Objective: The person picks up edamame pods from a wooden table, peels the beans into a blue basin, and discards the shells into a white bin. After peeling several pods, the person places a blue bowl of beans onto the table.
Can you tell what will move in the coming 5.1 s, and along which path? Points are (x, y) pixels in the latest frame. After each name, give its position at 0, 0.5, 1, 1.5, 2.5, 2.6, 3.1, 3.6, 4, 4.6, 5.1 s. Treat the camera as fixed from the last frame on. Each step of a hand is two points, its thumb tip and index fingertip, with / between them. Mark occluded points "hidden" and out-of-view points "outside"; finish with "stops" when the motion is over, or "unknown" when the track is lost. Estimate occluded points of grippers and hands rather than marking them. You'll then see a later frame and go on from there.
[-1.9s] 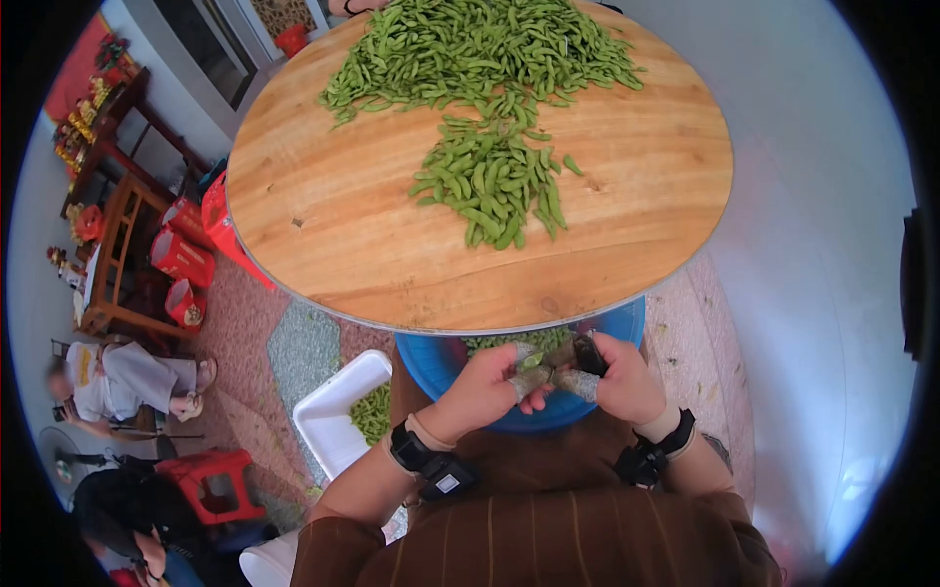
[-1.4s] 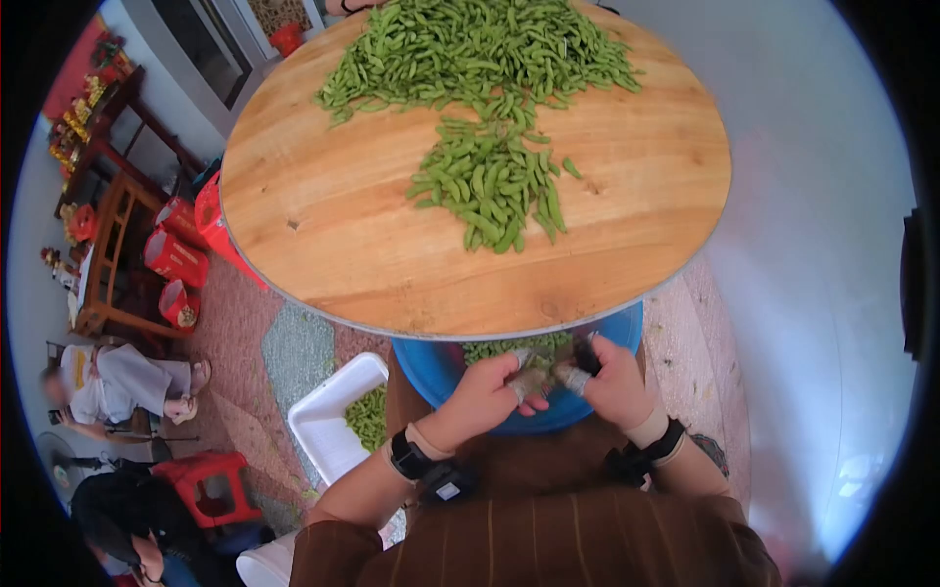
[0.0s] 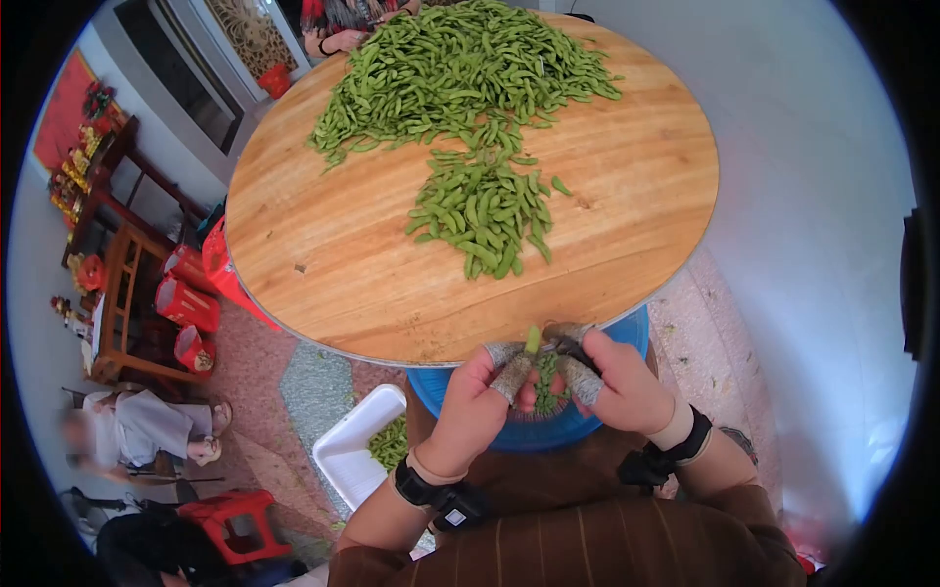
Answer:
small black-handled knife: (570, 349) (575, 361) (565, 375) (575, 373) (567, 375) (569, 375) (583, 387) (579, 394) (591, 384) (572, 390) (550, 384)
green edamame pod: (533, 342) (550, 360) (541, 372) (551, 374) (533, 381) (545, 379) (559, 393) (559, 397) (556, 395) (494, 411) hidden
left hand: (523, 370)/(531, 361) (534, 375)/(544, 357) (525, 396)/(529, 371) (534, 384)/(545, 389) (515, 399)/(525, 388) (529, 403)/(538, 388) (539, 408)/(547, 415) (544, 411)/(544, 407) (540, 396)/(540, 396) (483, 416)/(476, 423) (467, 288)/(473, 259)
right hand: (575, 379)/(567, 355) (572, 387)/(555, 373) (558, 402)/(553, 391) (573, 392)/(555, 381) (557, 395)/(562, 392) (555, 395)/(555, 396) (561, 405)/(557, 397) (559, 408)/(560, 402) (571, 390)/(578, 372) (562, 403)/(569, 390) (556, 397)/(560, 385)

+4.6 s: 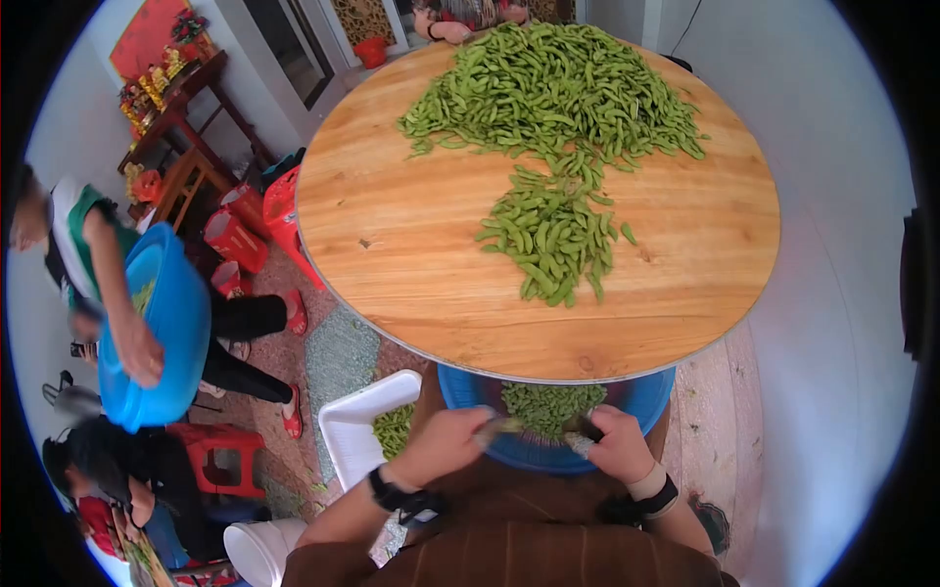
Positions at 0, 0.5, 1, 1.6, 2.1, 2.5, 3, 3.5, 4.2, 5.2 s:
small black-handled knife: (586, 427) (568, 415) (596, 400) (598, 395) (580, 384) (575, 388) (575, 412) (593, 409) (588, 403) (578, 416)
green edamame pod: hidden hidden (569, 352) (571, 387) (552, 390) (554, 388) (548, 403) (557, 414) (562, 402) (556, 410)
left hand: (499, 428)/(490, 432) (520, 308)/(533, 283) (548, 370)/(561, 349) (548, 400)/(561, 386) (546, 413)/(547, 398) (524, 404)/(524, 396) (536, 419)/(539, 415) (545, 430)/(548, 439) (539, 419)/(551, 421) (542, 429)/(555, 408)
right hand: (574, 436)/(584, 426) (570, 429)/(577, 419) (587, 424)/(584, 402) (591, 406)/(578, 381) (572, 390)/(557, 390) (566, 399)/(565, 411) (570, 423)/(557, 419) (574, 419)/(578, 423) (584, 414)/(593, 397) (568, 427)/(584, 419)

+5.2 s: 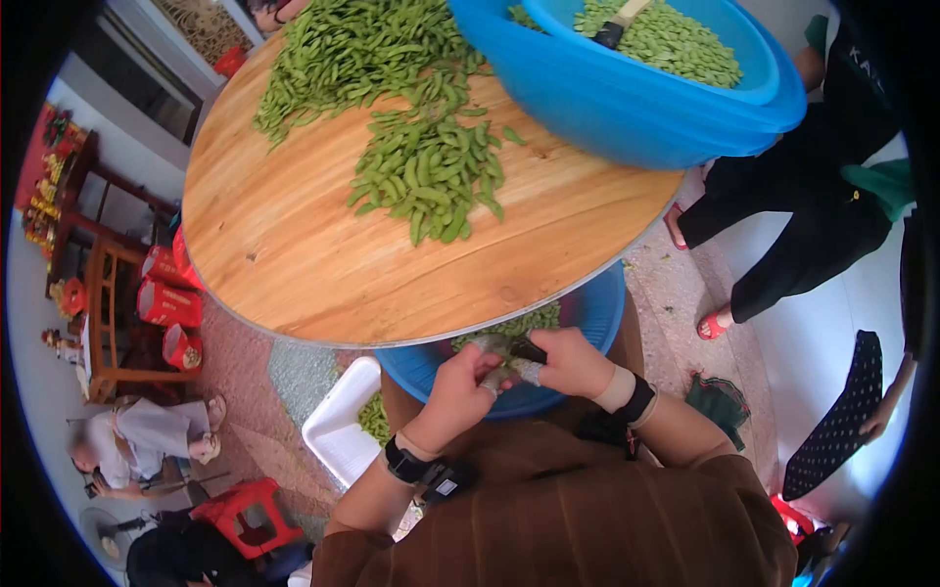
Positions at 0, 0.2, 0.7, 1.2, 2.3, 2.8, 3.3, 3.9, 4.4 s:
small black-handled knife: (527, 351) (523, 359) (516, 364) (533, 345) (514, 355) (529, 362) (554, 361) (556, 338) (545, 352)
green edamame pod: (501, 352) (497, 359) (497, 365) (500, 364) (452, 378) hidden hidden hidden hidden
left hand: (495, 376)/(500, 350) (495, 384)/(496, 354) (490, 386)/(491, 353) (484, 379)/(474, 359) (428, 387)/(429, 362) (410, 336)/(408, 307) (421, 223)/(424, 206) (503, 363)/(503, 335) (483, 372)/(495, 347)
right hand: (520, 367)/(536, 351) (523, 375)/(526, 357) (519, 381)/(520, 368) (538, 362)/(545, 349) (524, 367)/(520, 354) (535, 376)/(536, 365) (558, 375)/(557, 363) (552, 361)/(545, 351) (538, 366)/(517, 348)

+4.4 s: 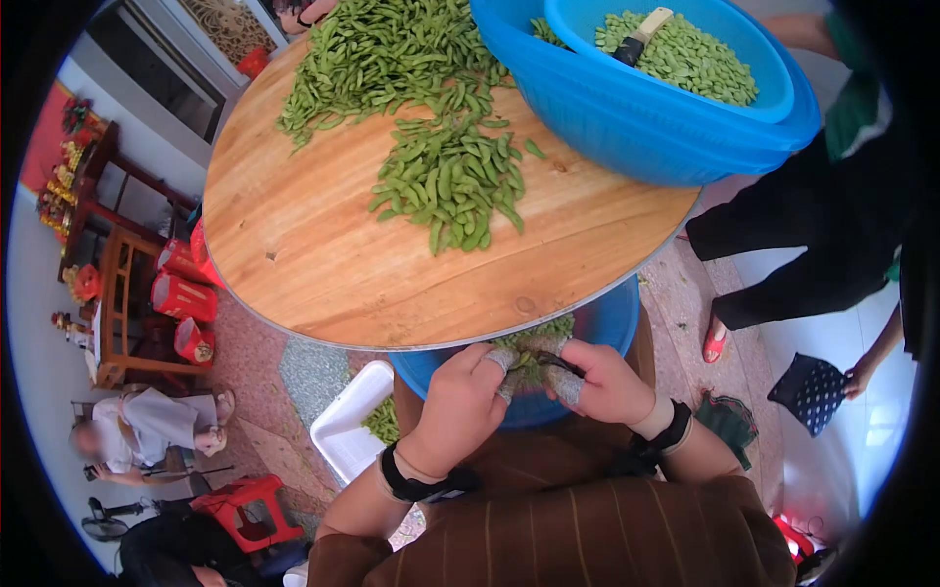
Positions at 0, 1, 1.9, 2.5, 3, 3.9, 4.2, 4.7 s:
small black-handled knife: (558, 362) (549, 374) (553, 351) (549, 358) (547, 362) (541, 364) (550, 386) (547, 367)
green edamame pod: (524, 360) (510, 384) (518, 365) (530, 371) (525, 366) stops
left hand: (497, 379)/(509, 355) (501, 368)/(518, 385) (509, 374)/(517, 384) (510, 386)/(515, 368) (514, 369)/(522, 369) (514, 379)/(510, 366) (500, 377)/(503, 353) (517, 375)/(515, 366)
right hand: (550, 376)/(531, 357) (541, 379)/(519, 353) (548, 364)/(557, 353) (537, 377)/(541, 372) (555, 382)/(537, 376) (535, 375)/(522, 373) (532, 365)/(523, 367) (537, 375)/(530, 378)

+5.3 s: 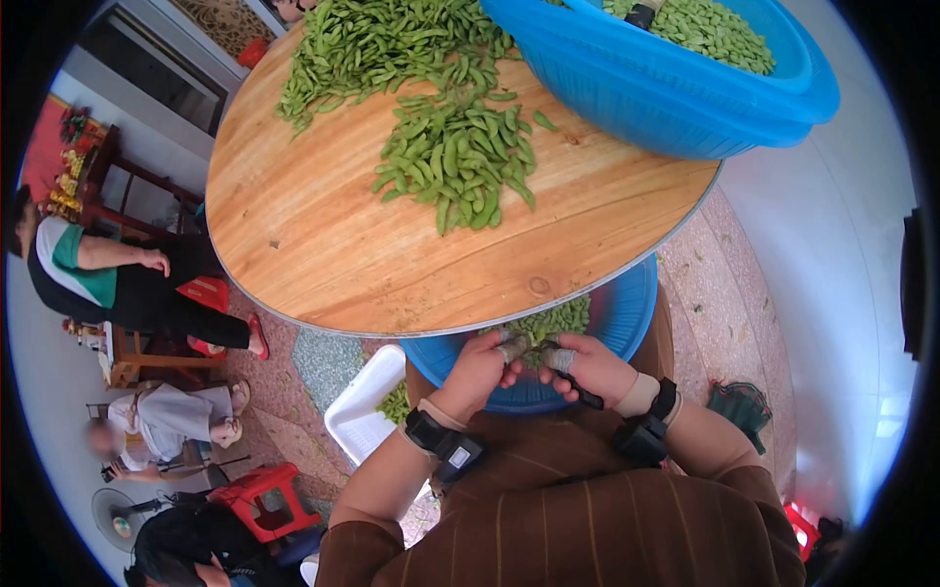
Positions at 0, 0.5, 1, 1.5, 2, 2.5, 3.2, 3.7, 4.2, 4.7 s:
small black-handled knife: (570, 379) (557, 340) (551, 342) (574, 415) (608, 404) (637, 393) (576, 356) (588, 319) (581, 351) (576, 365)
green edamame pod: hidden hidden hidden hidden hidden hidden (462, 238) (553, 361) (542, 345) (551, 372)
left hand: (518, 343)/(523, 351) (515, 366)/(523, 356) (505, 375)/(513, 365) (373, 411)/(365, 397) (419, 340)/(409, 310) (430, 224)/(420, 214) (444, 254)/(438, 232) (536, 386)/(541, 356) (541, 371)/(550, 355) (542, 389)/(549, 376)
right hand: (547, 358)/(540, 363) (550, 356)/(558, 338) (538, 357)/(549, 345) (570, 440)/(568, 416) (574, 556)/(558, 520) (617, 425)/(618, 400) (570, 373)/(569, 356) (562, 337)/(557, 341) (578, 377)/(565, 360) (581, 383)/(547, 357)

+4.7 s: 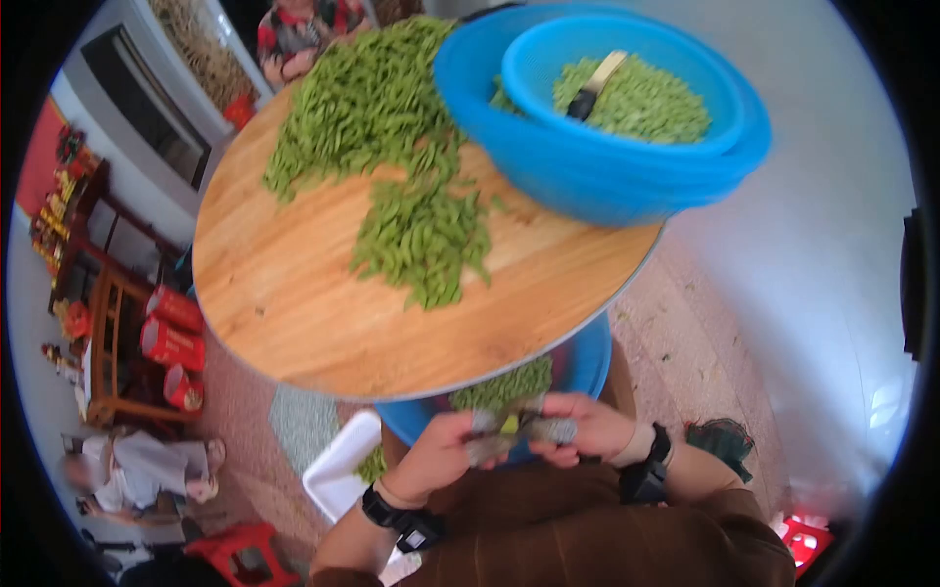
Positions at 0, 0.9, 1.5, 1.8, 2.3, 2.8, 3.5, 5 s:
small black-handled knife: (530, 417) (529, 398) (513, 409) (519, 394) (513, 398) (517, 323) (498, 335) (513, 379)
green edamame pod: (510, 424) (507, 411) (501, 421) (489, 421) (491, 424) hidden hidden hidden
left hand: (502, 439)/(508, 428) (507, 424)/(513, 435) (504, 436)/(507, 446) (479, 426)/(480, 435) (493, 429)/(504, 444) (365, 476)/(349, 471) (461, 367)/(470, 350) (461, 398)/(469, 377)
right hand: (535, 431)/(506, 412) (524, 411)/(523, 396) (519, 426)/(521, 411) (524, 409)/(529, 395) (503, 421)/(501, 417) (504, 356)/(518, 342) (487, 361)/(492, 341) (515, 402)/(488, 380)

